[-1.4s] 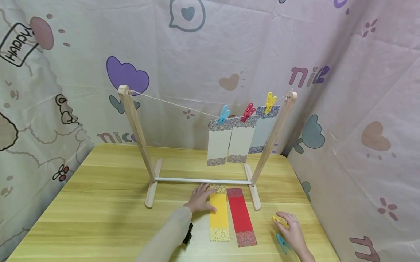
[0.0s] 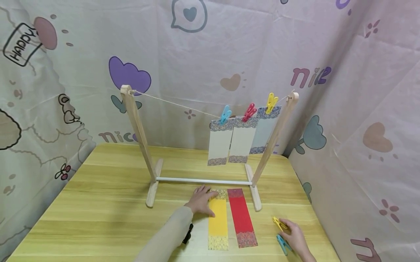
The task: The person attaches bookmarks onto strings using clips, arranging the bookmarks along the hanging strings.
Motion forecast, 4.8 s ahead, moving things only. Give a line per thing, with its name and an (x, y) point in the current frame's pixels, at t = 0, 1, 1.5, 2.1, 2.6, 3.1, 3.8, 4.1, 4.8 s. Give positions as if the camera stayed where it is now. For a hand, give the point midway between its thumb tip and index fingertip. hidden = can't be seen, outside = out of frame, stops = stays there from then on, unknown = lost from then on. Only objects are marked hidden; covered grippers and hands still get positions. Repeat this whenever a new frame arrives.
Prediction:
yellow bookmark: (218, 220) (217, 221) (216, 220) (215, 219) (214, 218) (213, 215) (210, 208) (208, 206) (203, 201)
yellow clothespin: (281, 225) (281, 225) (281, 226) (282, 224) (280, 219) (277, 213) (269, 204) (266, 202) (260, 198)
left hand: (213, 207) (215, 206) (213, 207) (211, 206) (210, 203) (207, 201) (203, 195) (202, 194) (198, 188)
right hand: (278, 230) (279, 232) (280, 232) (281, 229) (281, 224) (277, 216) (270, 207) (267, 205) (261, 201)

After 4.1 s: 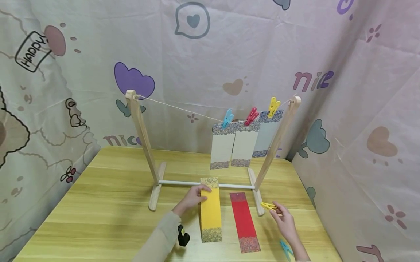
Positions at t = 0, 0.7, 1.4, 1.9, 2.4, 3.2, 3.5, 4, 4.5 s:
yellow bookmark: (211, 209) (205, 204) (199, 201) (196, 199) (196, 196) (195, 189) (196, 186) (196, 180) (197, 175)
yellow clothespin: (269, 206) (262, 202) (257, 193) (254, 189) (251, 181) (246, 170) (244, 166) (239, 158) (233, 150)
left hand: (204, 197) (200, 191) (195, 188) (191, 186) (190, 183) (190, 177) (190, 175) (190, 170) (191, 165)
right hand: (270, 209) (264, 204) (258, 195) (256, 191) (252, 183) (247, 172) (244, 167) (239, 159) (234, 151)

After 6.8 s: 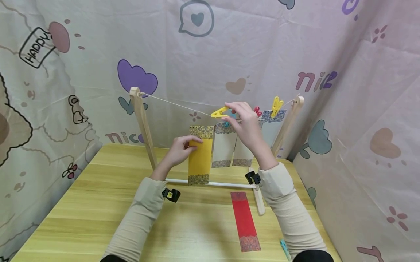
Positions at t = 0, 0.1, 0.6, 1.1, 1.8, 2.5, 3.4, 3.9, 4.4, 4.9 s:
yellow bookmark: (200, 155) (200, 154) (200, 152) (200, 149) (200, 146) (200, 145) (198, 143) (200, 142) stops
yellow clothespin: (221, 112) (219, 111) (214, 108) (212, 110) (210, 113) stops
left hand: (195, 146) (195, 145) (194, 142) (195, 140) (195, 137) (196, 136) (193, 137) (193, 138) (190, 143) (188, 146)
right hand: (219, 110) (218, 108) (214, 104) (212, 105) (210, 108) (207, 110) (203, 108) (210, 108) (227, 110) (237, 118)

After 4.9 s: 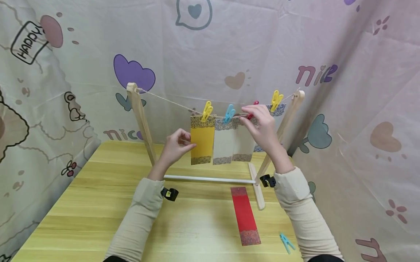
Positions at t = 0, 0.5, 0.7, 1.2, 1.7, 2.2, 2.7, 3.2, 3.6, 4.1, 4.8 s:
left hand: (188, 142) (187, 147) (186, 149) (187, 157) (188, 164) (189, 168) (191, 173) (193, 177) (195, 181) (198, 187) (203, 192)
right hand: (237, 114) (242, 125) (245, 129) (251, 143) (255, 156) (257, 165) (260, 174) (264, 182) (265, 188) (266, 196) (271, 212)

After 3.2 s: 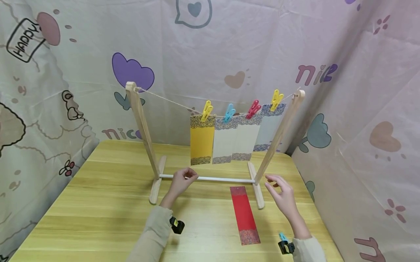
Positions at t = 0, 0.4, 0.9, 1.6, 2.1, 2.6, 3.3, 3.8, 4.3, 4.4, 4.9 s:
left hand: (193, 177) (194, 181) (197, 186) (203, 192) (209, 192) (216, 191) (226, 190) (232, 198) (235, 201) stops
right hand: (264, 182) (265, 188) (265, 196) (270, 211) (272, 223) (273, 230) (273, 234) (275, 238) (280, 240) (280, 240) (282, 244)

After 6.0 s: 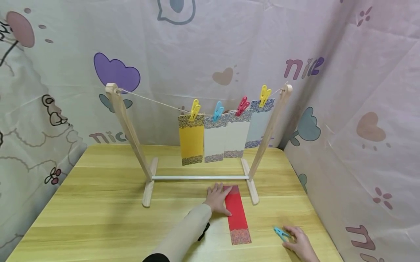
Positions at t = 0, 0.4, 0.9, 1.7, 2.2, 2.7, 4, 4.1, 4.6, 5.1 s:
red bookmark: (236, 214) (234, 216) (233, 218) (233, 218) (232, 217) (231, 216) (225, 212) (225, 211) (221, 209) (217, 206)
blue clothespin: (282, 234) (282, 234) (282, 233) (282, 234) (282, 235) (281, 234) (276, 218) (274, 215) (269, 206) (265, 198)
left hand: (228, 203) (227, 204) (228, 204) (224, 197) (221, 205) (222, 203) (219, 196) (218, 196) (214, 194) (209, 192)
right hand: (281, 239) (281, 239) (280, 239) (280, 240) (280, 240) (279, 240) (275, 221) (274, 219) (270, 209) (265, 201)

